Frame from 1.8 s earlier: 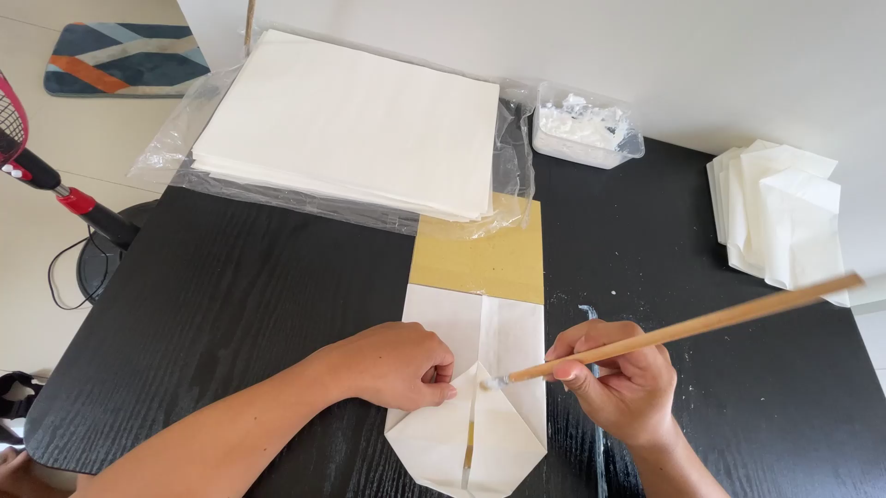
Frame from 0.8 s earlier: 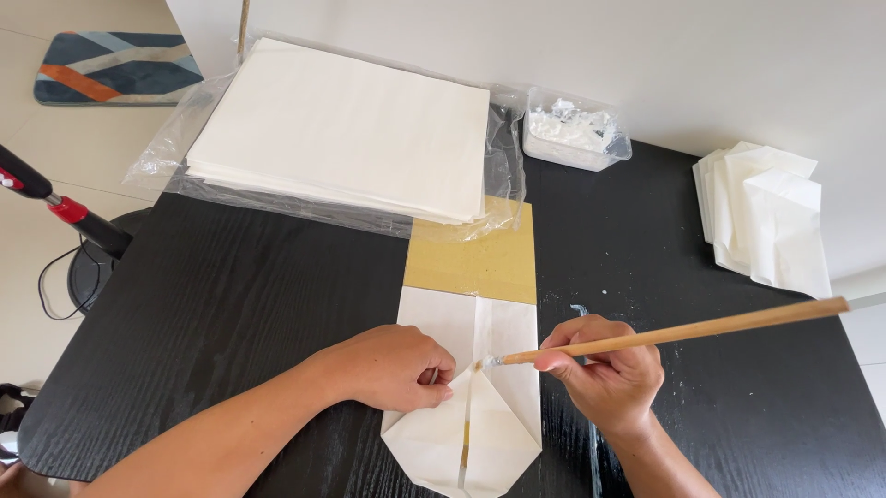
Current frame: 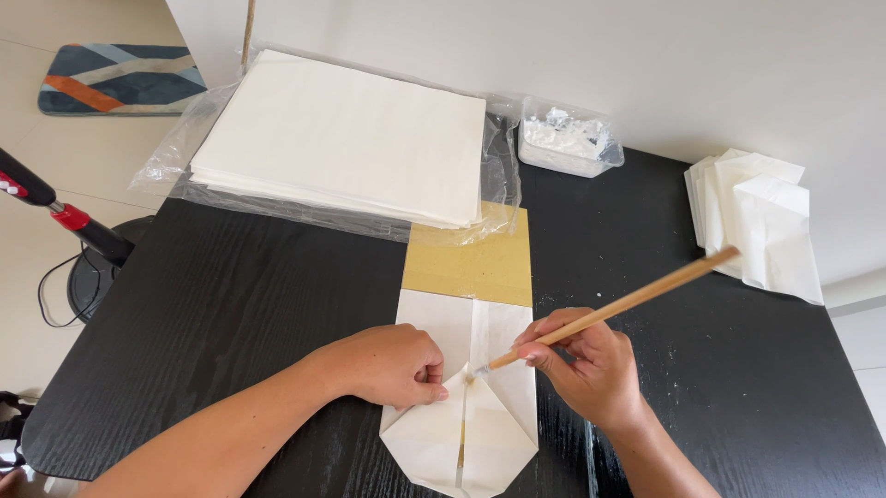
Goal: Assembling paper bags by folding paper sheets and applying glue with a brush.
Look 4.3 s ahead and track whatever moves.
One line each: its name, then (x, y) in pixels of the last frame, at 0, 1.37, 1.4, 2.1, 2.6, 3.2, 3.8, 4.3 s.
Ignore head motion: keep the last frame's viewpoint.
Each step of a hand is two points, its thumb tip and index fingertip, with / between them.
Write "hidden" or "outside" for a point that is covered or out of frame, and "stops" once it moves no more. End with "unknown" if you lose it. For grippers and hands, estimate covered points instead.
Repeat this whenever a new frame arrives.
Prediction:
long wooden glue brush: (602, 314) (632, 315) (638, 313) (601, 306) (604, 310) (623, 294) (606, 306) (624, 302)
right hand: (524, 353)/(538, 332) (541, 344)/(557, 330) (547, 342)/(563, 328) (537, 349)/(546, 337) (545, 347)/(541, 332) (566, 325)/(542, 327) (559, 349)/(535, 321) (572, 345)/(549, 325)

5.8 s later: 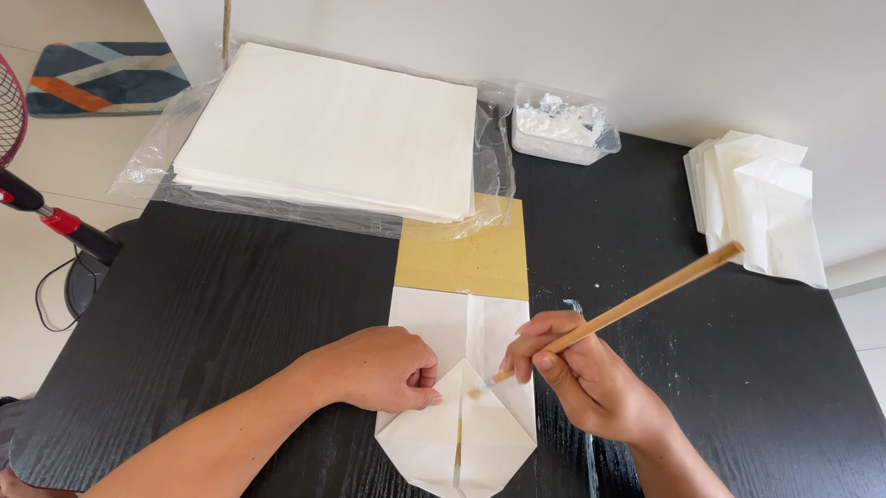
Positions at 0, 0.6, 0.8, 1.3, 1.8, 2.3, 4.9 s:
long wooden glue brush: (605, 320) (644, 307) (594, 314) (595, 300) (633, 312) (784, 183) (719, 83)
right hand: (544, 356)/(520, 362) (567, 341)/(553, 325) (539, 354)/(517, 362) (530, 350)/(536, 330) (527, 344)/(558, 328) (690, 176)/(705, 181) (676, 72)/(681, 89)

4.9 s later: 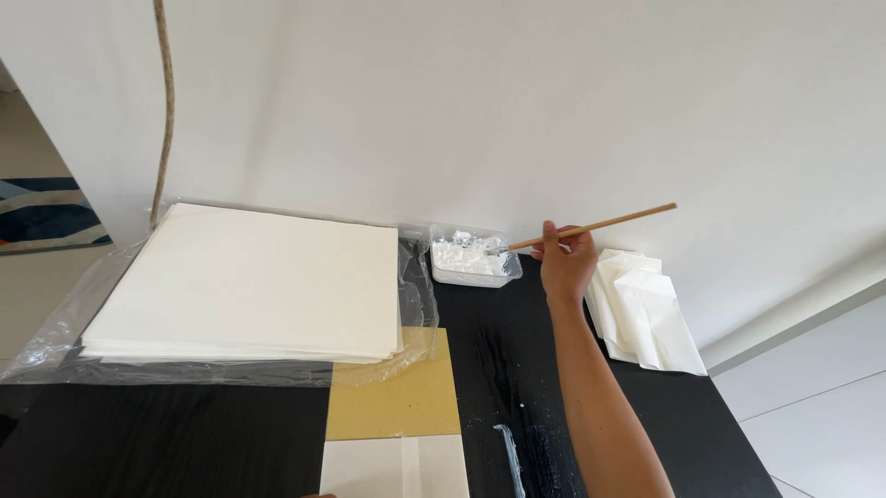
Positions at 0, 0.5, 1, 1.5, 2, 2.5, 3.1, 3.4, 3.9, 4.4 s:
long wooden glue brush: (581, 230) (553, 304) (487, 413) (492, 414) (489, 418) (505, 414) (507, 427) (508, 429) (500, 442) (495, 453)
right hand: (550, 222)/(557, 233) (546, 293)/(539, 304) (460, 443)/(444, 436) (460, 447)/(446, 438) (458, 449)/(445, 439) (467, 444)/(455, 432) (464, 463)/(451, 449) (463, 463)/(451, 449) (451, 476)/(441, 472) (447, 485)/(438, 479)

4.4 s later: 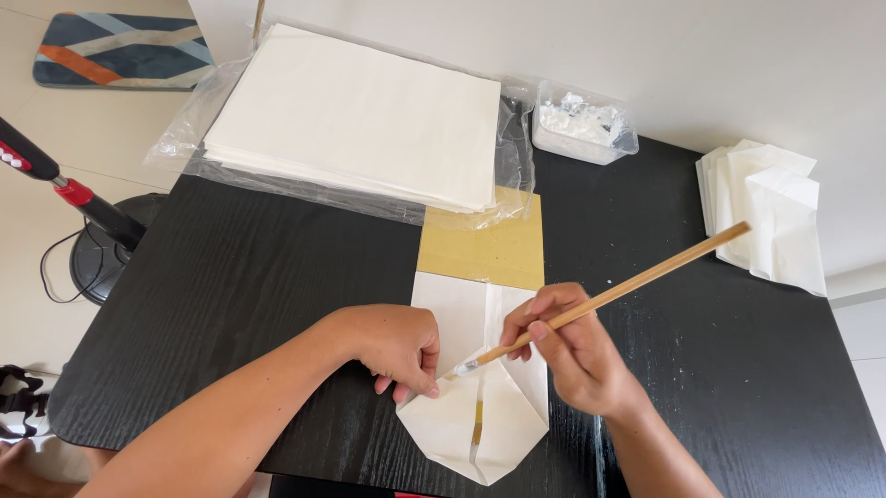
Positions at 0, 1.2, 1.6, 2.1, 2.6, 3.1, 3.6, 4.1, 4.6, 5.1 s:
long wooden glue brush: (597, 303) (616, 296) (613, 300) (598, 298) (623, 293) (668, 276) (627, 308) (679, 278) (687, 350) (628, 357)
right hand: (539, 323)/(531, 317) (551, 317)/(543, 311) (545, 321)/(540, 313) (538, 320)/(529, 313) (561, 314)/(555, 306) (600, 293)/(594, 285) (558, 330)/(549, 321) (607, 299)/(600, 289) (572, 350)/(567, 333) (531, 362)/(523, 364)

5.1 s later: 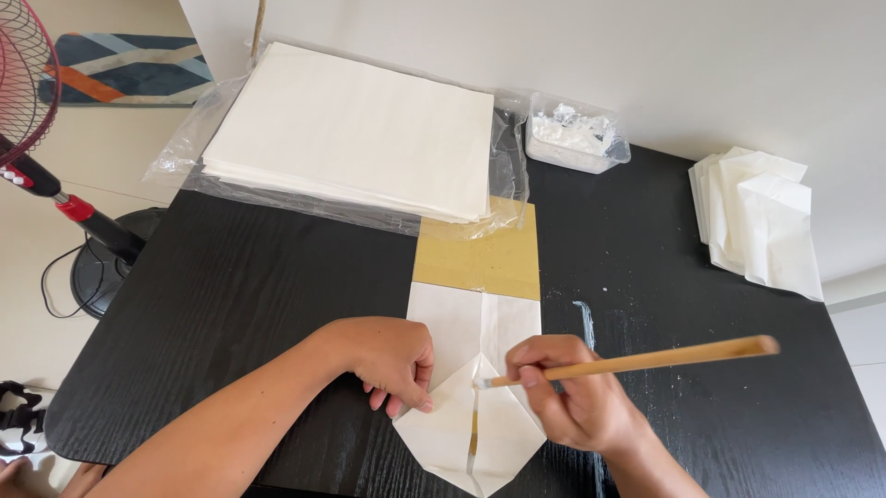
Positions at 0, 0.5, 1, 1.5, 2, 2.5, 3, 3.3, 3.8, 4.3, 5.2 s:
long wooden glue brush: (623, 364) (590, 319) (673, 307) (661, 291) (656, 292) (625, 296) (672, 263) (662, 263) (687, 267) (645, 302) (638, 317)
right hand: (527, 370)/(519, 372) (523, 341)/(517, 333) (588, 327)/(581, 320) (587, 309)/(580, 304) (587, 313)/(581, 307) (568, 322)/(558, 310) (599, 286)/(600, 269) (568, 299)/(589, 267) (580, 301)/(589, 282) (572, 333)/(584, 303) (572, 348)/(578, 318)

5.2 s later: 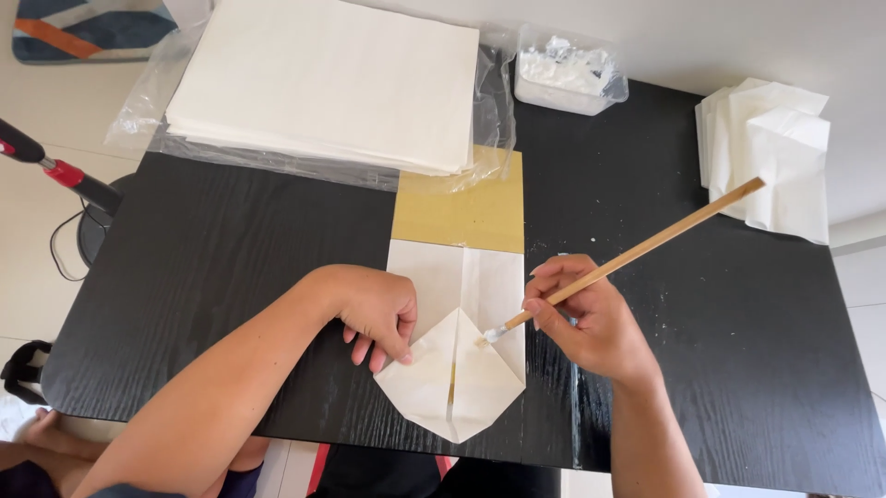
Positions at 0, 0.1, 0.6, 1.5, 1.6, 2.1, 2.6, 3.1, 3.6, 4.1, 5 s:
long wooden glue brush: (619, 261) (649, 257) (640, 261) (632, 266) (612, 266) (625, 266) (626, 268) (626, 265) (608, 277) (640, 274) (670, 98)
right hand: (552, 293)/(558, 264) (556, 294)/(563, 267) (552, 307)/(554, 278) (538, 301)/(541, 274) (528, 303)/(531, 277) (534, 293)/(541, 269) (534, 296)/(542, 269) (539, 286)/(551, 263) (515, 301)/(530, 271) (538, 284)/(555, 264) (636, 77)/(633, 73)

